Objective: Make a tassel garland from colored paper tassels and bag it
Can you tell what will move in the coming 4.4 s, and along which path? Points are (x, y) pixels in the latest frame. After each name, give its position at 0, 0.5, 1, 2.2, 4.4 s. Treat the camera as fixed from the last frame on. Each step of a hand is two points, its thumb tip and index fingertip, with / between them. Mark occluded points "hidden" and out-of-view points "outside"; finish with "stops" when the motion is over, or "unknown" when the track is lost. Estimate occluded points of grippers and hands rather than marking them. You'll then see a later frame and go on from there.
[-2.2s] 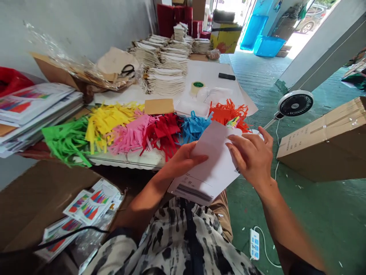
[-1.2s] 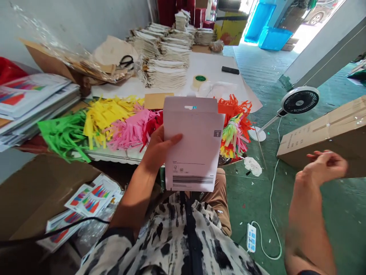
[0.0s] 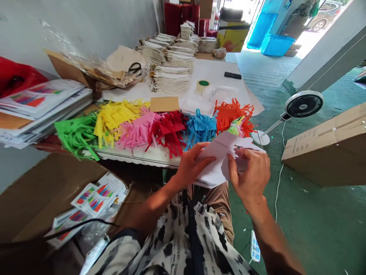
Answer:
white printed packaging bag: (220, 159) (215, 182) (212, 169) (195, 141) (173, 142)
left hand: (216, 159)/(211, 146) (220, 165)/(220, 142) (196, 141)/(201, 138) unknown
right hand: (227, 158)/(233, 148) (220, 156)/(222, 155) (221, 156)/(243, 130) (206, 174)/(208, 168) (203, 174)/(200, 167)

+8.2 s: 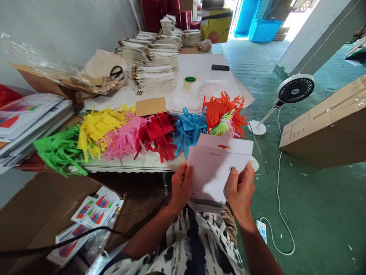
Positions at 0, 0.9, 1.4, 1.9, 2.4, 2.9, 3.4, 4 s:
white printed packaging bag: (214, 173) (214, 183) (216, 181) (220, 179) (219, 184) (218, 187) (217, 186) (211, 185)
left hand: (192, 168)/(194, 166) (192, 169)/(186, 168) (193, 167)/(191, 159) (196, 169)/(194, 164) (198, 168)/(194, 168) (197, 167)/(192, 167) (198, 166)/(194, 159) (192, 162)/(190, 162)
right hand: (233, 171)/(242, 161) (238, 174)/(248, 164) (240, 177)/(248, 167) (245, 178)/(247, 173) (245, 176)/(246, 180) (245, 173)/(246, 176) (242, 173)/(251, 166) (236, 171)/(239, 162)

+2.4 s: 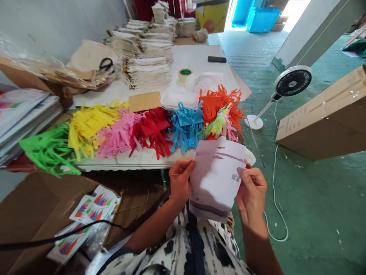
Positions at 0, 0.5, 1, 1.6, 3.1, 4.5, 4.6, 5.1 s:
white printed packaging bag: (216, 179) (215, 182) (213, 181) (208, 180) (213, 207) stops
left hand: (195, 163)/(191, 163) (194, 163)/(189, 163) (195, 161)/(190, 154) (189, 157)/(186, 157) (206, 174)/(204, 175) (216, 185)/(216, 182) (215, 184)/(216, 181) (213, 182)/(215, 183)
right hand: (242, 171)/(243, 174) (242, 167)/(243, 170) (239, 167)/(248, 160) (233, 166)/(237, 157) (227, 181)/(226, 174) (224, 196)/(218, 171) (226, 191)/(217, 171) (223, 189)/(218, 170)

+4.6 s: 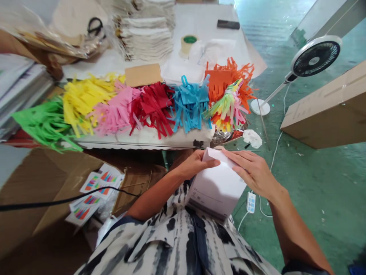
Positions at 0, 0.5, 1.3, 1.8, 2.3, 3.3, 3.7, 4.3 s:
white printed packaging bag: (216, 186) (217, 186) (211, 182) (209, 181) (208, 182) (209, 183) stops
left hand: (219, 163)/(219, 161) (216, 161)/(218, 163) (219, 150)/(219, 158) (217, 145)/(216, 159) (219, 153)/(216, 160) (213, 176)/(218, 166) (215, 173)/(218, 165) (210, 178)/(213, 169)
right hand: (230, 170)/(222, 150) (226, 169)/(223, 149) (224, 166)/(221, 147) (222, 162)/(217, 145) (224, 163)/(217, 145) (222, 161)/(219, 147) (220, 166)/(216, 151) (225, 164)/(217, 146)

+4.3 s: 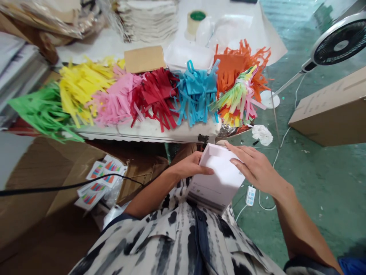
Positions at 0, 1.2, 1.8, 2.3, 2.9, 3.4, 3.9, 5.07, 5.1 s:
white printed packaging bag: (216, 180) (210, 177) (209, 178) (211, 176) (213, 176) (213, 177) (212, 179) (213, 175) (213, 175)
left hand: (216, 176)/(218, 166) (211, 176)/(215, 164) (210, 174)/(215, 164) (213, 147)/(213, 151) (207, 146)/(212, 145) (201, 150)/(209, 145) (207, 149)/(211, 147) (212, 148)/(212, 142) (212, 148)/(212, 146)
right hand: (232, 162)/(224, 143) (227, 158)/(219, 140) (223, 159)/(217, 146) (228, 158)/(222, 149) (230, 156)/(227, 153) (231, 158)/(227, 150) (230, 159)/(226, 153) (228, 158)/(229, 157) (227, 158)/(229, 157)

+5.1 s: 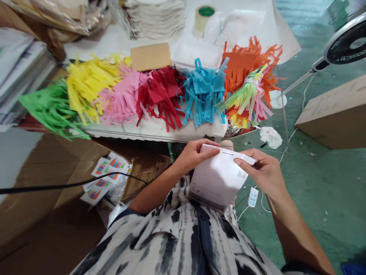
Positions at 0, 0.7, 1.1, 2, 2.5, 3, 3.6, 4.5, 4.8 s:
white printed packaging bag: (220, 177) (220, 178) (219, 180) (219, 178) (222, 178) (220, 172) (195, 140) (191, 113) (192, 116)
brown cardboard card: (151, 57) (151, 57) (151, 57) (151, 57) (151, 57) (151, 57) (151, 57) (147, 54) (117, 1)
left hand: (220, 150)/(218, 147) (218, 152)/(220, 153) (223, 158)/(224, 155) (226, 161)/(225, 155) (222, 157)/(220, 147) (206, 129)/(216, 133) (166, 93)/(186, 91) (134, 41)/(136, 41) outside
right hand: (235, 160)/(236, 159) (242, 160)/(238, 161) (233, 160)/(233, 161) (233, 157)/(228, 153) (247, 147)/(242, 144) (248, 139)/(243, 142) (202, 86)/(206, 95) (196, 59)/(196, 58) (170, 24)/outside

